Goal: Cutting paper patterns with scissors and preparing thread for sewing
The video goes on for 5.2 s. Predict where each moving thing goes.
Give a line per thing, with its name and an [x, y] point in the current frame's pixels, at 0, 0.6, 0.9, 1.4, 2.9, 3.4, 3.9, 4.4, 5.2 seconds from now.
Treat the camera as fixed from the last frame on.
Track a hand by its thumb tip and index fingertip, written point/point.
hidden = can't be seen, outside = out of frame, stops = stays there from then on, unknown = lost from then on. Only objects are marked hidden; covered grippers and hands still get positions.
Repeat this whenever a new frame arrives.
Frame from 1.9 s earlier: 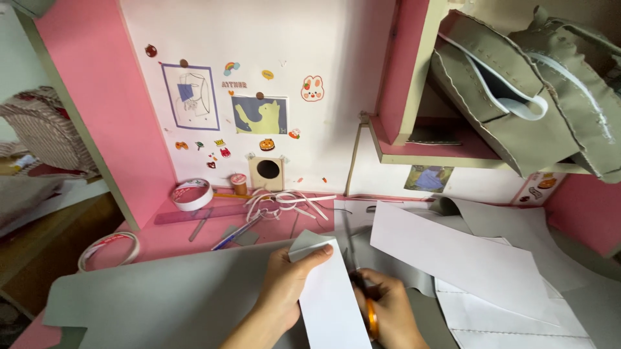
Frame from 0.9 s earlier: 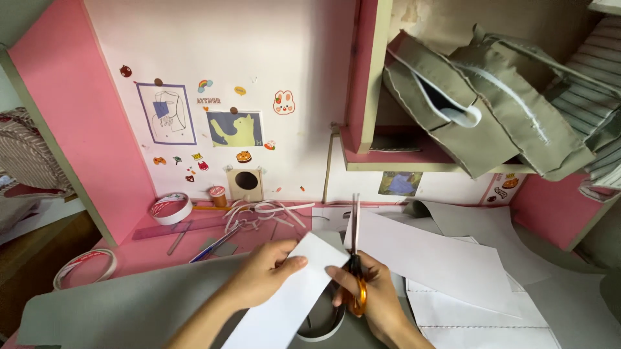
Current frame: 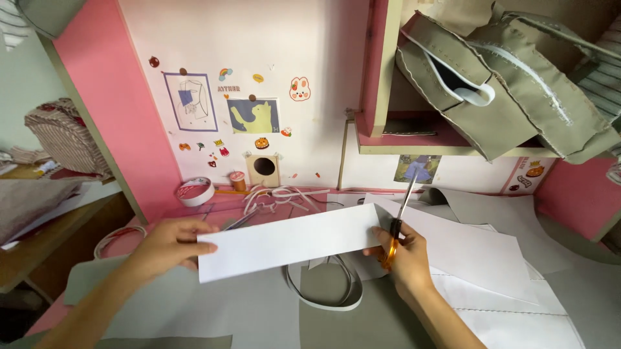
grey fabric strip with white paper backing: [291, 241] [307, 252] [317, 256] [313, 253] [288, 215] [289, 215] [287, 214] [285, 214] [293, 222]
orange-handled scissors: [395, 229] [381, 237] [365, 245] [369, 248] [351, 255] stops
left hand: [214, 251]/[219, 232] [253, 219]/[269, 213] [298, 213]/[288, 247] [291, 207]/[293, 212] [280, 221]/[277, 212] [280, 221]/[276, 213] [278, 221]/[275, 213] [277, 218]/[274, 210] [286, 227]/[284, 221]
right hand: [372, 231]/[377, 230] [358, 241]/[368, 248] [343, 253]/[344, 253] [341, 257]/[343, 246] [331, 258]/[326, 248] [332, 258]/[326, 243] [329, 259]/[328, 250] [326, 260]/[329, 260] [333, 255]/[337, 265]

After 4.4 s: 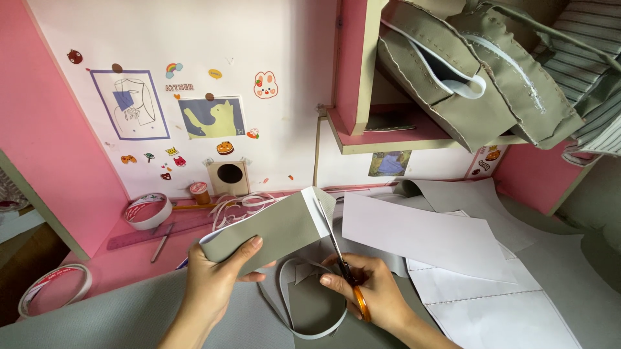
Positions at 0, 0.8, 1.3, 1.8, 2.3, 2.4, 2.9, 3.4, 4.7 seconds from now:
grey fabric strip with white paper backing: [268, 232] [277, 239] [276, 240] [276, 240] [286, 249] [286, 250] [282, 245] [292, 252] [290, 251]
orange-handled scissors: [344, 267] [348, 265] [347, 267] [348, 267] [351, 265] [352, 266] [357, 259] [356, 263] [361, 257]
left hand: [259, 239]/[253, 228] [270, 247]/[266, 238] [268, 246]/[264, 236] [267, 245]/[263, 236] [278, 253]/[278, 248] [278, 252]/[278, 249] [273, 250]/[268, 237] [282, 258]/[277, 244] [281, 256]/[280, 245]
right hand: [321, 278]/[322, 276] [326, 270]/[332, 280] [331, 272]/[335, 282] [329, 273]/[342, 287] [331, 267]/[323, 270] [332, 268]/[326, 272] [339, 261]/[341, 273] [336, 268]/[336, 276] [341, 261]/[342, 267]

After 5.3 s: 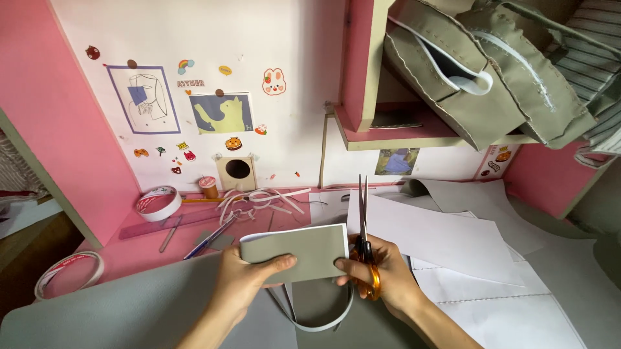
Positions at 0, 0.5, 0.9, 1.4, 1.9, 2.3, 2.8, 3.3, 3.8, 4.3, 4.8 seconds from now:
left hand: [294, 259]/[285, 247] [288, 258]/[282, 248] [291, 261]/[287, 249] [292, 264]/[287, 252] [274, 242]/[265, 250] [270, 237]/[256, 254] [281, 251]/[279, 234] [287, 260]/[284, 250] [286, 260]/[283, 248] [283, 251]/[279, 251] [282, 248]/[281, 246]
right hand: [338, 264]/[336, 248] [342, 263]/[343, 257] [342, 268]/[348, 263] [338, 274]/[340, 261] [341, 270]/[352, 263] [341, 270]/[348, 261] [346, 269]/[357, 259] [346, 270]/[352, 261] [345, 270]/[353, 259] [343, 269]/[360, 264] [343, 270]/[357, 265]

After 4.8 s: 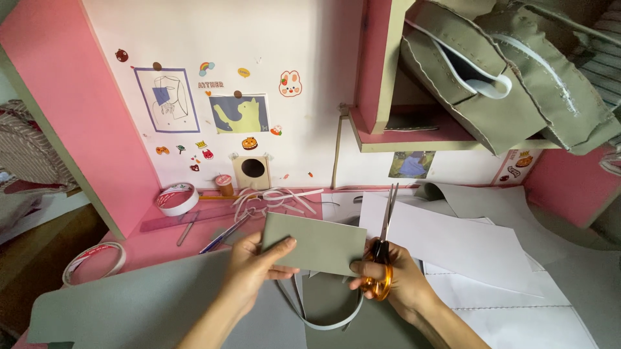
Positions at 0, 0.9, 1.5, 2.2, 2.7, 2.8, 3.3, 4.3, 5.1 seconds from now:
grey fabric strip with white paper backing: [314, 244] [282, 247] [267, 226] [267, 228] [265, 228] [264, 227] [264, 228] [266, 228] [271, 234]
orange-handled scissors: [380, 250] [355, 271] [343, 279] [343, 282] [343, 282] [341, 282] [342, 284] stops
left hand: [293, 244]/[292, 242] [315, 260]/[308, 247] [299, 252]/[293, 251] [298, 253]/[294, 250] [297, 253]/[292, 249] [298, 253]/[293, 252] [296, 254]/[289, 254] [296, 254]/[290, 251] [298, 259]/[292, 251]
right hand: [352, 267]/[366, 263] [325, 290]/[330, 280] [329, 295]/[318, 279] [327, 299]/[318, 279] [327, 303]/[319, 278] [327, 302]/[319, 277] [323, 303]/[319, 283] [326, 299]/[319, 281] [320, 306]/[316, 282]

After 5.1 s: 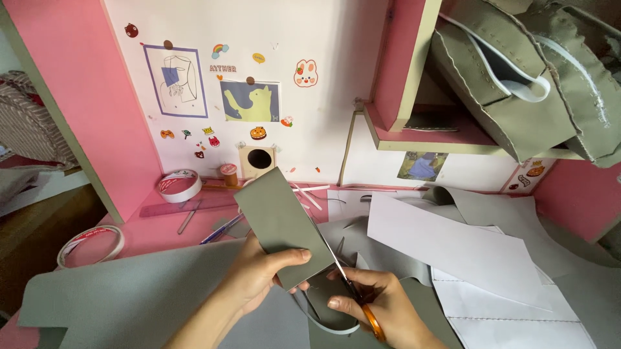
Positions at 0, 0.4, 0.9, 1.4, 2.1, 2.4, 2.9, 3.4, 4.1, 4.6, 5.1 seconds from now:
grey fabric strip with white paper backing: [284, 227] [286, 229] [284, 227] [326, 285] [324, 321] [319, 322] [437, 233] [479, 246] [478, 243] [472, 243] [463, 258]
orange-handled scissors: [351, 287] [351, 287] [349, 286] [387, 238] [373, 263] [370, 291] [442, 239] [457, 242] [450, 239] [453, 241] [463, 243]
thin grey fabric offcut: [331, 330] [331, 330] [331, 330] [331, 330] [331, 330] [331, 330] [331, 330] [375, 290] [294, 171] [294, 193] [294, 193]
left hand: [310, 255]/[304, 247] [310, 256]/[308, 250] [309, 256]/[306, 248] [331, 324]/[352, 281] [310, 341]/[334, 313] [314, 330]/[324, 312] [335, 283]/[335, 246] [397, 309]/[386, 287] [309, 149]/[293, 166] [355, 309]/[340, 318] [328, 259]/[313, 269]
right hand: [329, 304]/[325, 279] [329, 303]/[324, 277] [325, 303]/[323, 277] [386, 250]/[362, 228] [370, 299]/[358, 263] [370, 335]/[346, 259] [485, 216]/[435, 200] [518, 222]/[474, 222] [512, 228]/[473, 222] [508, 229]/[468, 219] [504, 231]/[466, 224]

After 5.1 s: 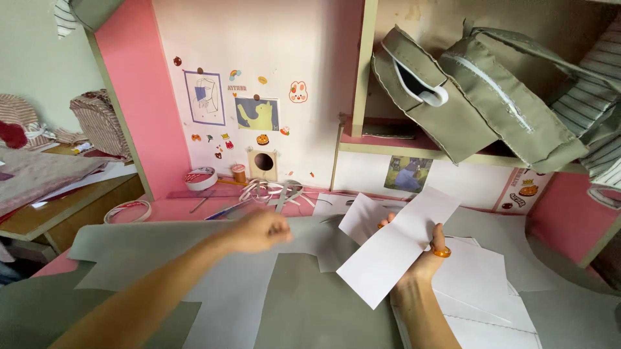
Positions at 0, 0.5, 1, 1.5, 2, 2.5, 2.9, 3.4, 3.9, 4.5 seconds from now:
grey fabric strip with white paper backing: [400, 244] [315, 238] [244, 195] [228, 197] [262, 216] [288, 224] [272, 222] [264, 218] [284, 233] [237, 189]
orange-handled scissors: [439, 251] [362, 248] [335, 262] [316, 250] [316, 250] [316, 250] [316, 250] [316, 250] [316, 250] hidden
plain white paper sheet: [461, 271] [461, 271] [461, 271] [461, 271] [389, 204] [384, 233] stops
white paper pattern with dashed lines: [480, 325] [480, 325] [480, 325] [480, 325] [480, 325] [480, 325] [465, 329] [476, 346] outside [314, 263]
left hand: [287, 233]/[275, 241] [305, 229]/[313, 231] [245, 203]/[251, 201] [236, 188]/[225, 209] [267, 208]/[263, 216] [284, 215]/[270, 227] [271, 216]/[278, 207] [272, 220]/[278, 208] [281, 228]/[284, 226] [260, 208]/[259, 194]
right hand: [437, 222]/[405, 215] [336, 224]/[330, 221] [297, 250]/[314, 237] [303, 231]/[321, 203] [401, 188]/[398, 199] [423, 256]/[418, 256] [446, 295]/[523, 293] [527, 341]/[531, 330] outside [340, 290]/[358, 269]

